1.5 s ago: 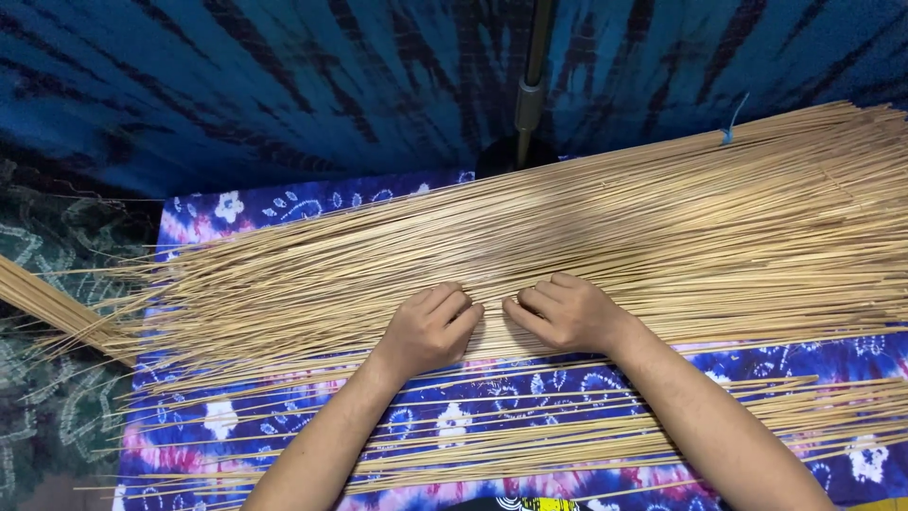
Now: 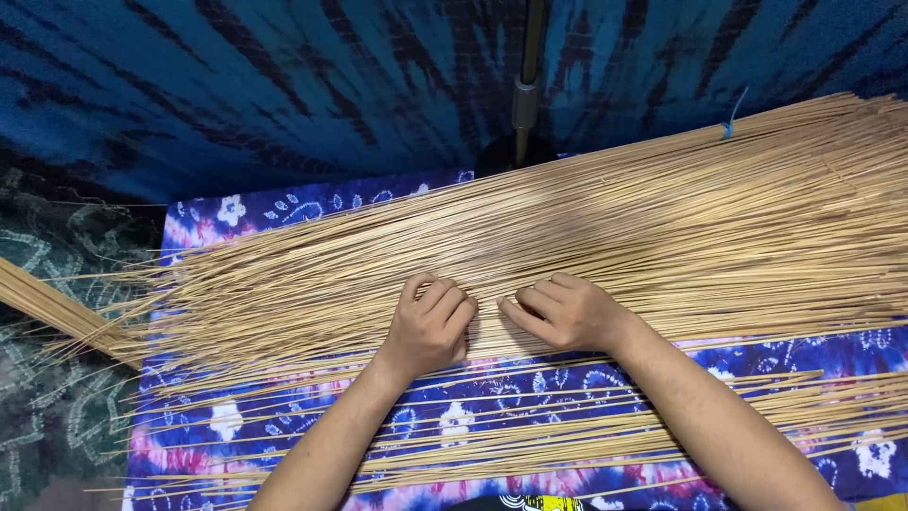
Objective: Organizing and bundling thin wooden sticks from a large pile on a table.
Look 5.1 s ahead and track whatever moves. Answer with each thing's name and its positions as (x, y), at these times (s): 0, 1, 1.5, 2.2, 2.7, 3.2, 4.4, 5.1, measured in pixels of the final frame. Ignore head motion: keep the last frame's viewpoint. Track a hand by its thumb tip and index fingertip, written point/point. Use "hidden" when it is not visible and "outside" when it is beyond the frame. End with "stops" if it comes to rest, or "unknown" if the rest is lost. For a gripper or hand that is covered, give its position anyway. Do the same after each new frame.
left hand: (458, 317)/(471, 309) (451, 313)/(468, 308) (463, 303)/(469, 306) (472, 301)/(464, 304) (473, 303)/(468, 303) (465, 301)/(462, 298) (458, 307)/(456, 309) (458, 307)/(456, 308)
right hand: (510, 312)/(511, 308) (518, 309)/(514, 308) (526, 310)/(515, 306) (531, 317)/(514, 303) stops

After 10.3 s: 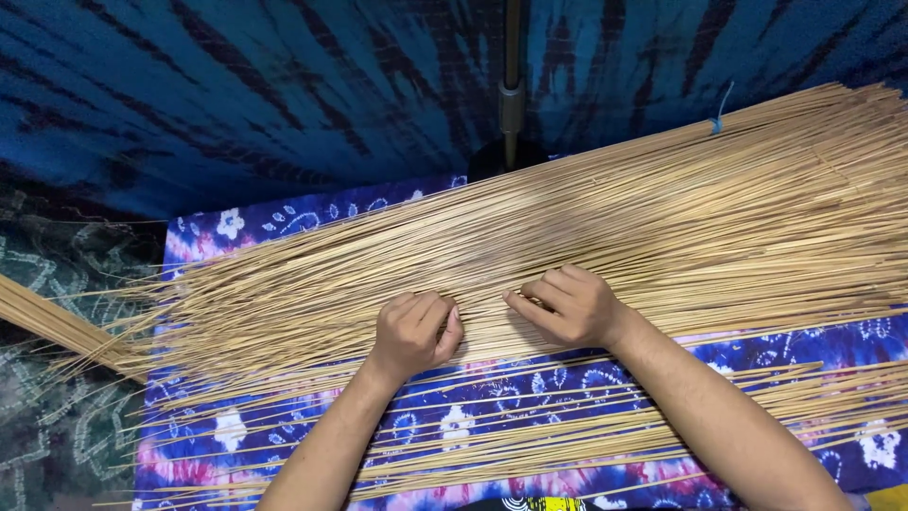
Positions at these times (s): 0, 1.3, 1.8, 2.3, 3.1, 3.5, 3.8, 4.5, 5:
left hand: (453, 311)/(454, 313) (463, 310)/(456, 313) (469, 313)/(451, 318) (471, 314)/(450, 318) (472, 314)/(452, 320) (472, 317)/(455, 319) (469, 311)/(465, 313) (463, 306)/(463, 315) (463, 303)/(458, 316)

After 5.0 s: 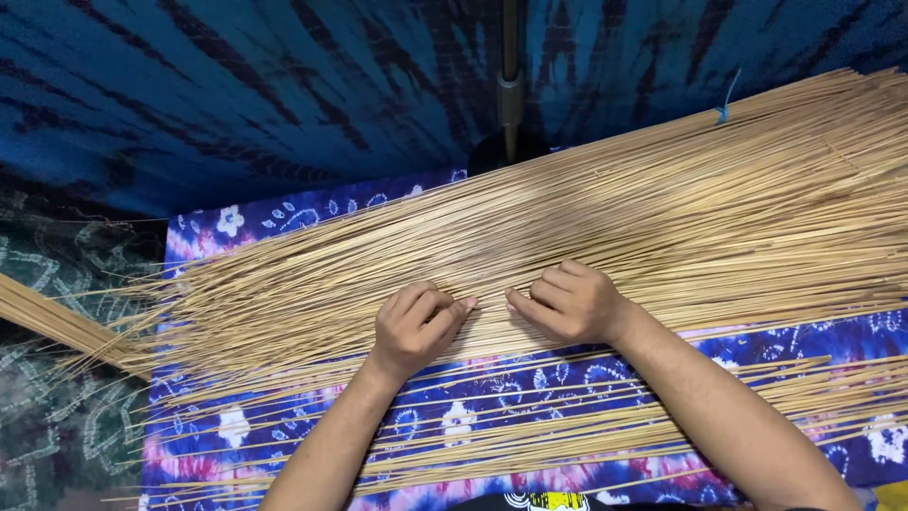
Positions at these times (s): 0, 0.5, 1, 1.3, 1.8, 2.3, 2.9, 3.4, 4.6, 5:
left hand: (464, 299)/(459, 312) (470, 309)/(460, 314) (471, 312)/(473, 309) (464, 317)/(475, 311) (457, 316)/(476, 310) (470, 317)/(478, 311) (463, 316)/(473, 311) (458, 317)/(470, 312) (461, 316)/(463, 317) (461, 315)/(462, 318)

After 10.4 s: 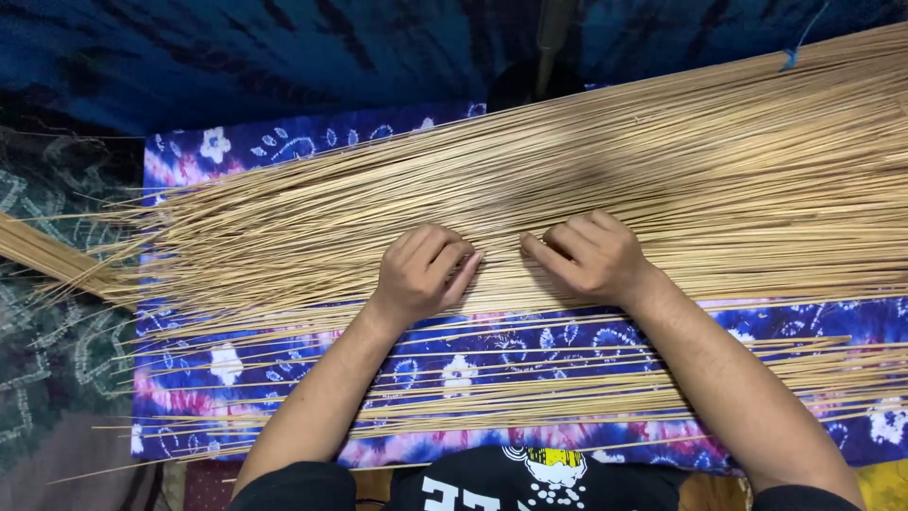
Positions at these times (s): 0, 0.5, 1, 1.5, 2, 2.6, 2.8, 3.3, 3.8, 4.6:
thin wooden stick: hidden hidden hidden hidden (560, 220) (719, 132) (605, 202) (555, 237) (576, 227) (622, 211)
left hand: (477, 254)/(471, 252) (476, 252)/(466, 255) (476, 255)/(473, 257) (479, 260)/(479, 260) (441, 238)/(441, 233) (394, 212)/(398, 212) (430, 245)/(437, 244) (433, 266)/(447, 257) (458, 255)/(462, 252) (415, 243)/(408, 239)
right hand: (539, 251)/(528, 241) (539, 250)/(527, 241) (538, 253)/(529, 246) (539, 257)/(528, 253) (572, 228)/(562, 221) (735, 121)/(729, 136) (623, 205)/(610, 203) (572, 244)/(566, 243) (588, 243)/(577, 233) (640, 208)/(677, 213)

